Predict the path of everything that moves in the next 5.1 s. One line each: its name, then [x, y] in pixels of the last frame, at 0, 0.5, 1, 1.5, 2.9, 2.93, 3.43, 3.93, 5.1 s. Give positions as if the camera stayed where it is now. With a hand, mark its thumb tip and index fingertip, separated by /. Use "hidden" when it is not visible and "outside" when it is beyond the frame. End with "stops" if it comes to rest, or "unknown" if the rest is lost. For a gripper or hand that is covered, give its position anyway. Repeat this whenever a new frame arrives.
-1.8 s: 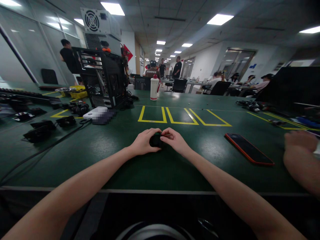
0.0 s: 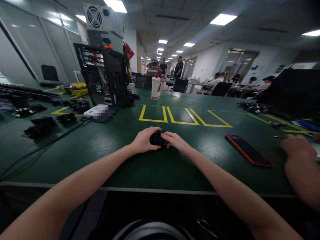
black computer mouse: [157, 139] [157, 139] [157, 137] [156, 136] [159, 135] [158, 135] [159, 144] [146, 162] [41, 158]
left hand: [160, 147]/[162, 131] [160, 147]/[163, 131] [160, 145]/[162, 129] [161, 143]/[161, 129] [163, 143]/[164, 129] [163, 143]/[164, 129] [163, 153]/[167, 138] [149, 170]/[155, 161] [50, 160]/[54, 149]
right hand: [162, 135]/[161, 139] [161, 140]/[161, 136] [160, 133]/[164, 142] [160, 136]/[160, 135] [162, 138]/[162, 135] [162, 138]/[162, 135] [163, 148]/[163, 141] [163, 146]/[163, 145] [169, 141]/[168, 140]

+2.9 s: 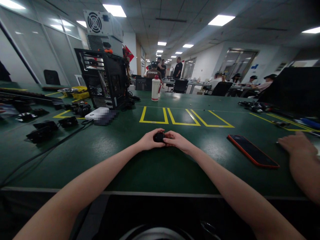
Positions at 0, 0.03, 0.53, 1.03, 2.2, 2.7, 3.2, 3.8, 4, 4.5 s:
black computer mouse: [159, 137] [159, 137] [160, 146] [147, 165] [43, 162] [70, 161] [159, 136] [160, 134] stops
left hand: [164, 145]/[165, 131] [164, 145]/[165, 131] [164, 155]/[168, 140] [150, 173]/[156, 164] [51, 164]/[55, 153] [75, 165]/[80, 153] [161, 142]/[163, 134] [163, 140]/[164, 129] [162, 139]/[164, 128] [166, 137]/[165, 126]
right hand: [163, 140]/[163, 137] [163, 140]/[163, 137] [164, 150]/[164, 143] [164, 148]/[164, 147] [170, 143]/[169, 142] [170, 144]/[168, 143] [163, 138]/[164, 136] [165, 138]/[166, 132] stops

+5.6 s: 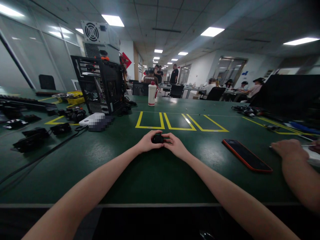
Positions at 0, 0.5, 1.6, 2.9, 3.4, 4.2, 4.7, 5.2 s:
right hand: [163, 144]/[161, 137] [163, 138]/[163, 136] [162, 138]/[163, 137] [162, 139]/[161, 137] [161, 138]/[161, 137] [161, 143]/[161, 140] [161, 142]/[161, 138] [161, 140]/[160, 137]

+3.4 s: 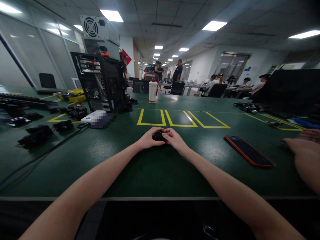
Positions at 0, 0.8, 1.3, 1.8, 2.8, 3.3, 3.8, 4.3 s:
right hand: [163, 134]/[163, 134] [163, 139]/[163, 136] [163, 138]/[163, 134] [163, 136]/[162, 134] [163, 138]/[162, 137] [163, 144]/[162, 137] [162, 138]/[162, 134] [163, 139]/[162, 137]

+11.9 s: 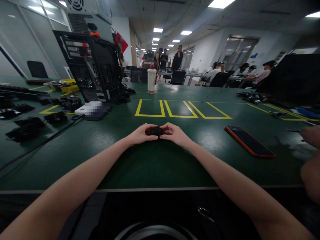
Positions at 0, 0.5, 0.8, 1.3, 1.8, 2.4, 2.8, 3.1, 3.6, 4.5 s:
right hand: [161, 138]/[160, 129] [160, 135]/[160, 131] [160, 133]/[160, 128] [160, 133]/[159, 130] [161, 131]/[161, 129] [161, 133]/[160, 129] [162, 137]/[161, 130] [161, 133]/[160, 132] [161, 134]/[160, 132] [160, 133]/[162, 137]

